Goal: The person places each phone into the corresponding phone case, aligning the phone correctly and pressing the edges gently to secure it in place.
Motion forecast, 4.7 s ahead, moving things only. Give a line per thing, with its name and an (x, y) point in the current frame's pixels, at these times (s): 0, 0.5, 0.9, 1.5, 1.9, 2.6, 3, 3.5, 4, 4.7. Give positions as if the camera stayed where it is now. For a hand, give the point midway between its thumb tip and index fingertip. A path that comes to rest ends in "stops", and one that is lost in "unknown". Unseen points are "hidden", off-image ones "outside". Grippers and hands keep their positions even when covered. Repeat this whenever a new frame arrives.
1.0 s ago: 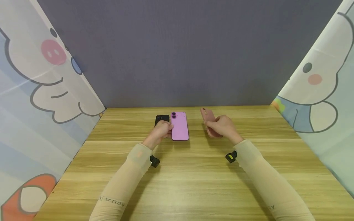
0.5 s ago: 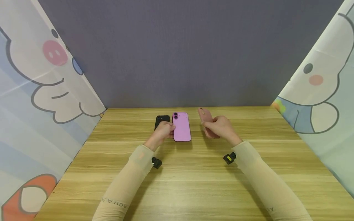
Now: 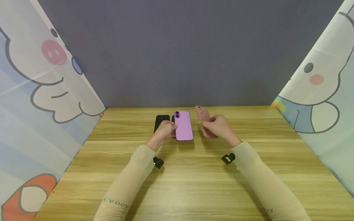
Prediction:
pink phone case: (205, 122) (203, 122) (200, 121) (196, 123) (195, 123) (194, 125) (194, 125) (194, 127) stops
left hand: (177, 127) (178, 127) (180, 126) (181, 127) (182, 126) (183, 126) (184, 127) (183, 128) (185, 129) (186, 129)
right hand: (205, 125) (201, 125) (198, 123) (194, 125) (194, 125) (194, 123) (195, 122) (198, 123) (198, 126) (197, 127)

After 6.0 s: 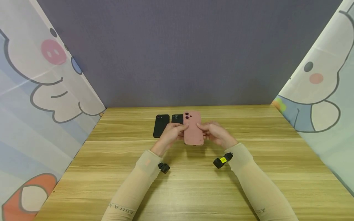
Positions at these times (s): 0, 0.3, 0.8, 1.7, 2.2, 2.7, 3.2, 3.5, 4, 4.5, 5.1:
pink phone case: (194, 128) (193, 129) (193, 130) (194, 132) (194, 134) (195, 135) (193, 131) (191, 129) (191, 127) (189, 123) (189, 124)
left hand: (189, 129) (188, 129) (189, 129) (190, 131) (190, 133) (191, 134) (190, 130) (187, 127) (186, 126) (184, 123) (184, 124)
right hand: (196, 128) (196, 128) (198, 121) (200, 120) (200, 123) (201, 123) (202, 122) (199, 128) (197, 131) (194, 137) (195, 138)

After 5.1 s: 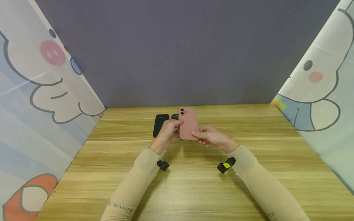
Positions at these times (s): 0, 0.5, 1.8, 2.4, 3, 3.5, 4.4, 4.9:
left hand: (183, 123) (180, 118) (174, 117) (171, 114) (172, 114) (173, 116) stops
right hand: (194, 138) (194, 141) (197, 134) (194, 137) (197, 132) (202, 126) stops

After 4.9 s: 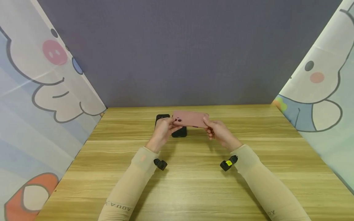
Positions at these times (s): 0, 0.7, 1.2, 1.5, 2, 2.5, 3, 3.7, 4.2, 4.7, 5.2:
lilac smartphone: (191, 120) (192, 120) (192, 123) (192, 124) (192, 120) (190, 122) (193, 127) (195, 125) (196, 123) stops
pink phone case: (191, 120) (192, 120) (192, 123) (192, 124) (192, 120) (190, 122) (193, 127) (195, 125) (196, 123) stops
left hand: (176, 118) (175, 120) (175, 120) (175, 119) (183, 121) (182, 121) (185, 125) (187, 124) (188, 123) (190, 123) (192, 123)
right hand: (205, 125) (205, 126) (204, 121) (206, 124) (207, 122) (202, 128) (197, 127) (200, 126) (201, 126) stops

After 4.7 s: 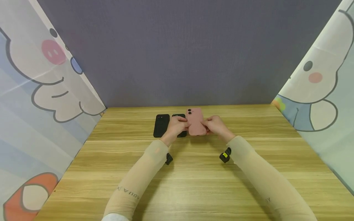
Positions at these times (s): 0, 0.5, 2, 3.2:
left hand: (189, 122) (191, 123) (192, 130) (193, 129)
right hand: (201, 124) (203, 125) (208, 128) (209, 128)

